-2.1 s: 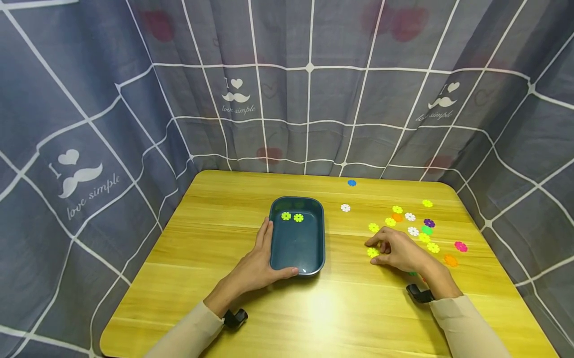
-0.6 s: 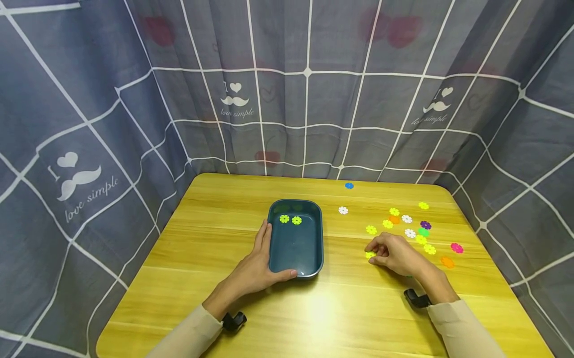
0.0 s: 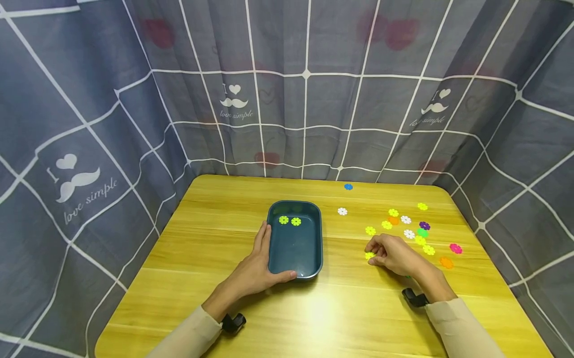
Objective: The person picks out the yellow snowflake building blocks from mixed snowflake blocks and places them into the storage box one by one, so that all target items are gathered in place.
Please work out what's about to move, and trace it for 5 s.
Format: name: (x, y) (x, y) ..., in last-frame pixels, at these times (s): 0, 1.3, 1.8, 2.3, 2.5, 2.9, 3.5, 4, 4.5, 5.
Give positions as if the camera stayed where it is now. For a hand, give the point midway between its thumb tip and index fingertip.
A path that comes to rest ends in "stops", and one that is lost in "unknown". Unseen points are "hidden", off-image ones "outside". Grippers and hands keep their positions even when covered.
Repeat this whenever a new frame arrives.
yellow snowflake block: (369, 257) (366, 254) (365, 250) (361, 245) (358, 244) (352, 242) (345, 239) (339, 234) (334, 231) (328, 226)
right hand: (367, 260) (364, 259) (362, 256) (358, 251) (356, 249) (350, 246) (343, 242) (336, 238) (331, 233) (326, 229)

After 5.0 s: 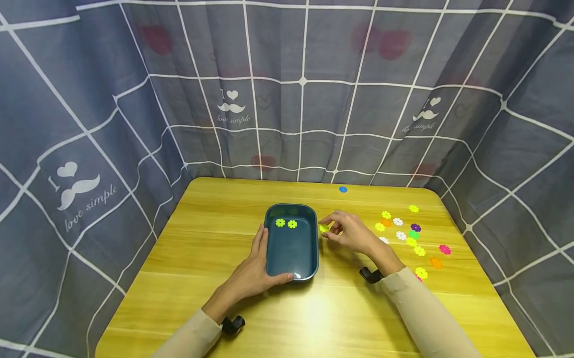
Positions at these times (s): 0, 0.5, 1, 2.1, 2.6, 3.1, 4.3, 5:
yellow snowflake block: (324, 229) (319, 221) (313, 215) (310, 212) (309, 212) (298, 226) stops
right hand: (322, 232) (315, 224) (309, 220) (305, 215) (305, 215) (304, 216) (314, 217) (333, 219)

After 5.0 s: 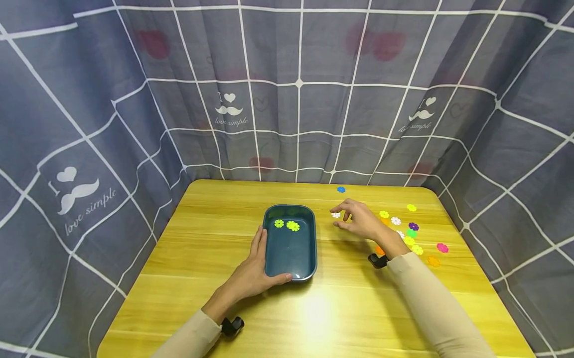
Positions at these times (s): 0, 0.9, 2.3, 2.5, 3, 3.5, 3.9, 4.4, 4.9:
yellow snowflake block: hidden (362, 232) (362, 230) (362, 230) (361, 230) (358, 230) (353, 229) (349, 229) (344, 224)
right hand: (332, 220) (360, 231) (358, 232) (358, 232) (357, 234) (355, 234) (350, 234) (346, 233) (341, 229)

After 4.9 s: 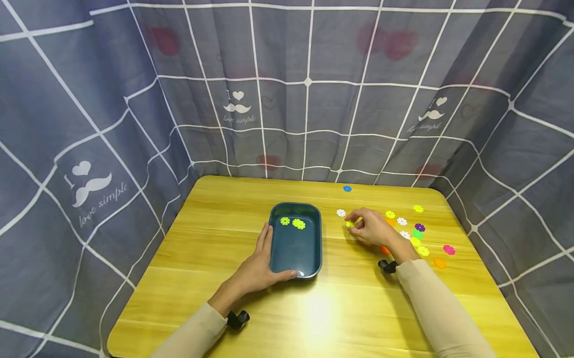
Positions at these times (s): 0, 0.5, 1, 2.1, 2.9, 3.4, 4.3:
yellow snowflake block: (349, 224) (344, 223) (339, 222) (329, 217) (321, 216) (314, 216) (304, 216)
right hand: (346, 228) (341, 226) (337, 225) (326, 221) (317, 220) (310, 219) (300, 219)

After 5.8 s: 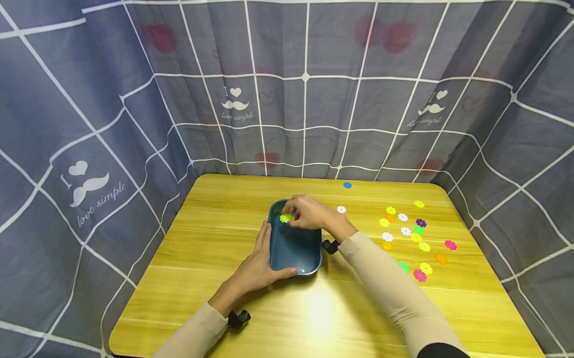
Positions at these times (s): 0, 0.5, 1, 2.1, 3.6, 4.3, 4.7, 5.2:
yellow snowflake block: (289, 217) (283, 220) (282, 230) stops
right hand: (283, 221) (279, 223) (277, 223) (287, 222) (363, 218) (381, 224) stops

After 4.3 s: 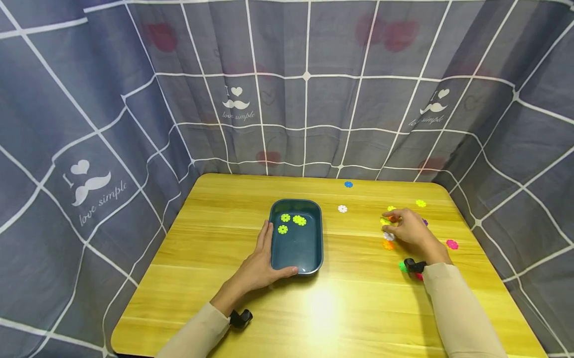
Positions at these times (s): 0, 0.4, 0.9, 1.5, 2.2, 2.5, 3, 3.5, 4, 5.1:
yellow snowflake block: (385, 222) (385, 222) (385, 222) (385, 222) (384, 223) (385, 223) (384, 222) (383, 222) (379, 221) (369, 219)
right hand: (383, 223) (383, 224) (383, 225) (383, 225) (383, 225) (383, 226) (383, 226) (383, 226) (379, 225) (368, 223)

